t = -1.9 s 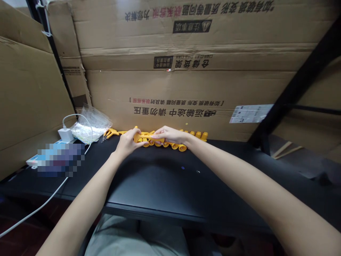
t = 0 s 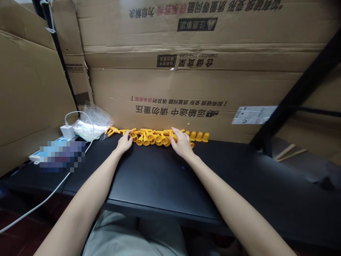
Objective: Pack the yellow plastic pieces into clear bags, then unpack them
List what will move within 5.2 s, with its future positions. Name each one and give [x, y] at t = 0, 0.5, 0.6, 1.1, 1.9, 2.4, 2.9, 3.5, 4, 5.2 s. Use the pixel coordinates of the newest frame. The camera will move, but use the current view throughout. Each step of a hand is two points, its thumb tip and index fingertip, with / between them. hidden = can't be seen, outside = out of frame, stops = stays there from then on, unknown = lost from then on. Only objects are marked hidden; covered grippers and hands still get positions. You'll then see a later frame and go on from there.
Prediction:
yellow T-handle with metal screw: [113, 132] [113, 132] [113, 132] [113, 132] [111, 132] [117, 144] [103, 151] stops
left hand: [131, 137]/[133, 131] [127, 139]/[130, 135] [126, 140]/[130, 135] [124, 141]/[126, 138] [119, 132]/[121, 130] [107, 129]/[110, 124] [131, 144]/[129, 144] [125, 139]/[125, 140] [129, 143]/[127, 135] [127, 133]/[127, 131]
right hand: [171, 137]/[169, 128] [172, 143]/[168, 136] [171, 144]/[167, 136] [172, 144]/[168, 134] [171, 144]/[167, 135] [171, 144]/[167, 135] [171, 144]/[166, 136] [171, 145]/[166, 136] [171, 144]/[167, 136] [203, 139]/[203, 136]

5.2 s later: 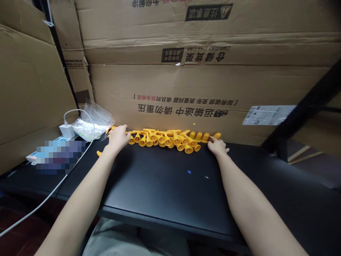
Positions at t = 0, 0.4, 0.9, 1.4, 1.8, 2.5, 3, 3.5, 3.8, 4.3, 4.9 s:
yellow T-handle with metal screw: [99, 154] [105, 154] [114, 141] [134, 137] [137, 137] [141, 138] [146, 139] stops
yellow plastic sleeve: [216, 137] [217, 121] [183, 128] [161, 141] [162, 140] [159, 142] [161, 139] stops
left hand: [128, 133]/[128, 131] [118, 151]/[112, 151] [113, 144]/[115, 141] [134, 138]/[136, 136] [137, 141]/[140, 139] [139, 141]/[143, 139] [144, 141]/[147, 136] [146, 141]/[148, 136] [145, 145]/[146, 138] stops
right hand: [209, 141]/[209, 137] [211, 124]/[210, 121] [179, 133]/[184, 127] [165, 145]/[161, 135] [165, 145]/[162, 135] [163, 146]/[160, 136] [165, 144]/[161, 134] [168, 142]/[163, 133] [167, 143]/[163, 134] [167, 137]/[163, 136] [169, 133]/[170, 147]

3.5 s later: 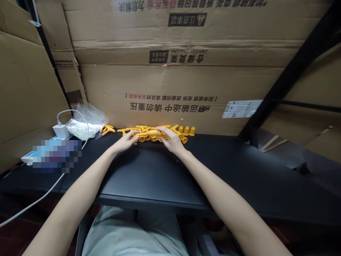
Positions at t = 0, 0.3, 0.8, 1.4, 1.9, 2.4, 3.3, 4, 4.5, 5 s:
yellow T-handle with metal screw: [139, 134] [138, 135] [137, 135] [138, 135] [137, 134] [136, 135] [136, 135] [136, 135] [140, 131] [163, 122]
yellow plastic sleeve: [153, 133] [154, 134] [152, 134] [154, 134] [152, 133] [152, 134] [151, 135] [151, 135] [157, 131] [169, 131]
left hand: [139, 136]/[141, 132] [138, 140]/[138, 134] [137, 139]/[139, 132] [139, 139]/[140, 133] [141, 138]/[138, 133] [138, 140]/[135, 134] [139, 139]/[136, 134] [140, 139]/[137, 135] [142, 139]/[137, 124] [141, 138]/[140, 129]
right hand: [158, 136]/[154, 128] [158, 138]/[154, 129] [157, 132]/[155, 131] [158, 128]/[160, 141] [155, 134]/[155, 131] [153, 138]/[153, 131] [154, 131]/[155, 142] [153, 132]/[153, 137] [161, 128]/[157, 131] [167, 133]/[167, 126]

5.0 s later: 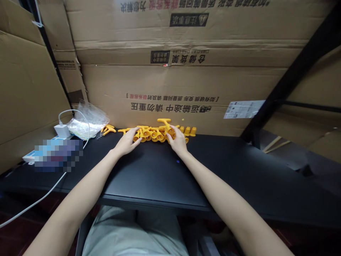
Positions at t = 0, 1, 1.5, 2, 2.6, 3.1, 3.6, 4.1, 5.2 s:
yellow T-handle with metal screw: [110, 129] [110, 129] [110, 129] [109, 129] [110, 129] [116, 127] [114, 134] [120, 137] [129, 130]
yellow plastic sleeve: [182, 129] [182, 129] [182, 130] [181, 129] [177, 125] [174, 129] [171, 129] [170, 129] [164, 132]
left hand: [142, 139]/[141, 129] [133, 131]/[134, 134] [121, 124]/[123, 127] [108, 126]/[110, 126] [108, 135]/[108, 133] [112, 125]/[110, 119] [117, 132]/[116, 132] [124, 133]/[123, 135] [130, 133]/[132, 128]
right hand: [168, 134]/[168, 126] [182, 123]/[181, 123] [183, 130]/[182, 129] [181, 128]/[178, 127] [174, 127]/[174, 121] [170, 131]/[170, 126] [166, 132]/[166, 127] [167, 133]/[166, 126] [162, 136]/[164, 131]

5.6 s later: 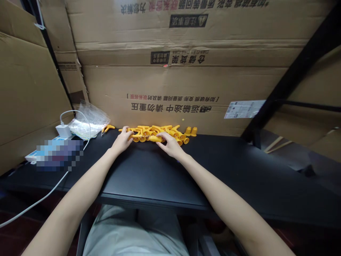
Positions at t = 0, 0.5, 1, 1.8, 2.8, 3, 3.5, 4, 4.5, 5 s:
left hand: [132, 138]/[135, 135] [133, 137]/[136, 133] [138, 138]/[139, 130] [139, 141]/[141, 134] [139, 140]/[140, 133] [140, 140]/[140, 134] [143, 140]/[140, 135] stops
right hand: [157, 142]/[155, 137] [158, 140]/[156, 135] [156, 139]/[153, 134] [162, 129]/[161, 143] [158, 136]/[158, 133] [159, 134]/[159, 136] [159, 133]/[157, 135] [158, 134]/[158, 137] [157, 138]/[156, 130] [159, 131]/[159, 137]

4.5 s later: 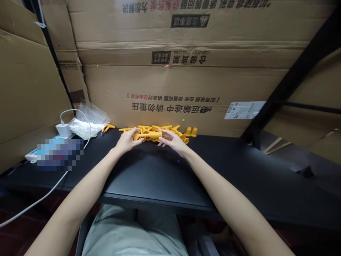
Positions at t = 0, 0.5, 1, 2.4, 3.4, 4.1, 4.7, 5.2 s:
yellow T-handle with metal screw: [139, 135] [139, 135] [139, 135] [140, 136] [145, 124] [138, 125] stops
yellow plastic sleeve: [155, 134] [155, 134] [155, 134] [154, 136] [160, 129] [146, 131] hidden hidden
left hand: [143, 139]/[139, 135] [144, 139]/[140, 134] [143, 140]/[141, 134] [142, 139]/[140, 133] [140, 139]/[141, 122] [127, 131]/[123, 117] [116, 128]/[116, 127] [115, 130]/[114, 129]
right hand: [158, 138]/[156, 130] [159, 131]/[159, 137] [159, 128]/[163, 139] [156, 134]/[157, 133] [163, 127]/[166, 128] [141, 132]/[138, 128] [159, 121]/[158, 116] [187, 132]/[186, 132]

